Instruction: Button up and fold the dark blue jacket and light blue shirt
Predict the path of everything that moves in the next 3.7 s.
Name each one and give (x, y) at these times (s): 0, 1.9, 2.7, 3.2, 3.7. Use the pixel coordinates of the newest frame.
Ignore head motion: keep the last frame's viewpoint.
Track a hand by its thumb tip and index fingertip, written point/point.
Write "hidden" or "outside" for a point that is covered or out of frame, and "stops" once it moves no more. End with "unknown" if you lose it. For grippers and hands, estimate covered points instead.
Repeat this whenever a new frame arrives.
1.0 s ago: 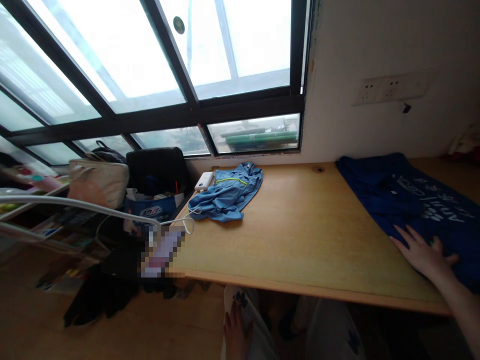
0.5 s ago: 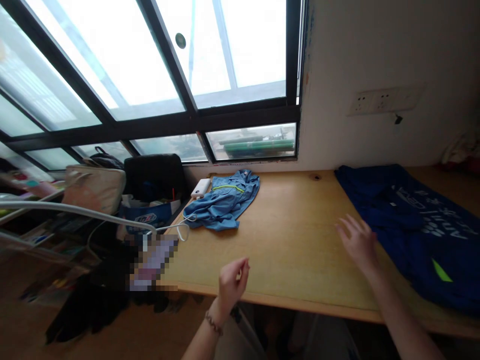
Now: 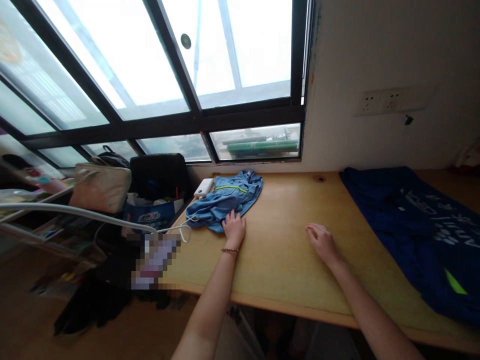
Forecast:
light blue shirt with neon yellow stripe: (227, 201) (285, 235) (299, 267) (311, 296) (305, 278)
left hand: (243, 219)/(241, 215) (258, 223)/(252, 213) (273, 280)/(274, 280) (276, 257)/(279, 252) (244, 229)/(243, 223)
right hand: (309, 231)/(306, 229) (315, 235)/(317, 230) unknown

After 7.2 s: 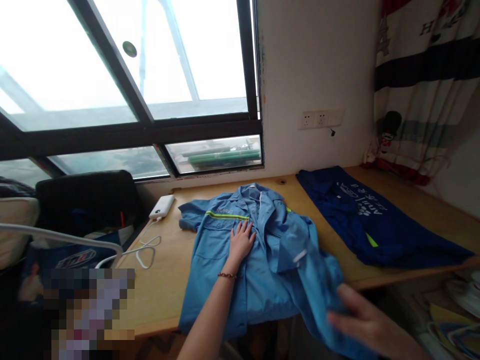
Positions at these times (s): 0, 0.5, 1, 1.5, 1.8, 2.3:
left hand: (255, 233)/(254, 223) (270, 251)/(274, 238) (255, 234)/(255, 222) (257, 234)/(249, 220) (253, 230)/(244, 221) (256, 217)/(248, 210)
right hand: (334, 293)/(328, 295) (295, 245)/(292, 230) (341, 199)/(339, 193) (280, 229)/(282, 218) (285, 214)/(285, 205) (265, 234)/(268, 222)

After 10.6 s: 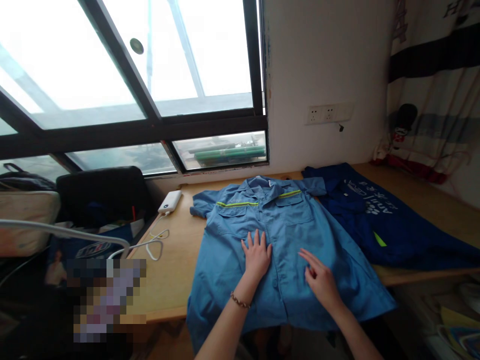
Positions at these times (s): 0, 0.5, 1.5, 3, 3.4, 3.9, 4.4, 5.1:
left hand: (270, 245)/(265, 233) (271, 252)/(265, 238) (270, 267)/(265, 249) (283, 282)/(272, 256) unknown
right hand: (308, 268)/(298, 252) (315, 272)/(308, 259) (261, 209)/(260, 207) (302, 243)/(302, 228) (322, 199)/(327, 196) (339, 192)/(353, 188) (271, 210)/(278, 202) (273, 209)/(271, 205)

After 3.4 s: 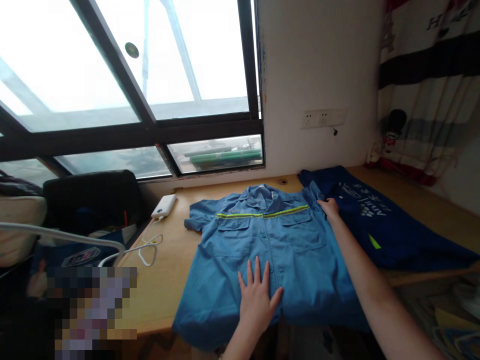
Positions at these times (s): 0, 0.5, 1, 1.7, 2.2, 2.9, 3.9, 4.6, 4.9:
light blue shirt with neon yellow stripe: (270, 255) (269, 254) (271, 254) (268, 255) (267, 251) (267, 245) stops
right hand: (318, 202)/(322, 200) (334, 195)/(348, 191) (267, 214)/(274, 206) (269, 213)/(268, 209) (264, 214)/(267, 210) (267, 207)/(264, 208) (264, 208)/(263, 208) (262, 212)/(263, 210) (266, 206)/(262, 208)

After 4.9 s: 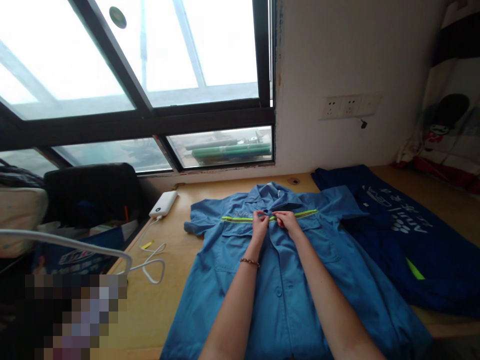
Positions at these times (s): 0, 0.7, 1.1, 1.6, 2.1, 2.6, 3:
left hand: (270, 217)/(264, 214) (270, 219)/(264, 213) (271, 219)/(266, 213) (269, 219)/(268, 212) (267, 211)/(264, 201) (267, 237)/(268, 232) (270, 241)/(269, 239)
right hand: (276, 214)/(272, 214) (277, 220)/(271, 213) (271, 217)/(272, 214) (273, 213)/(272, 216) (272, 242)/(275, 237) (278, 237)/(278, 239) (283, 235)/(279, 235)

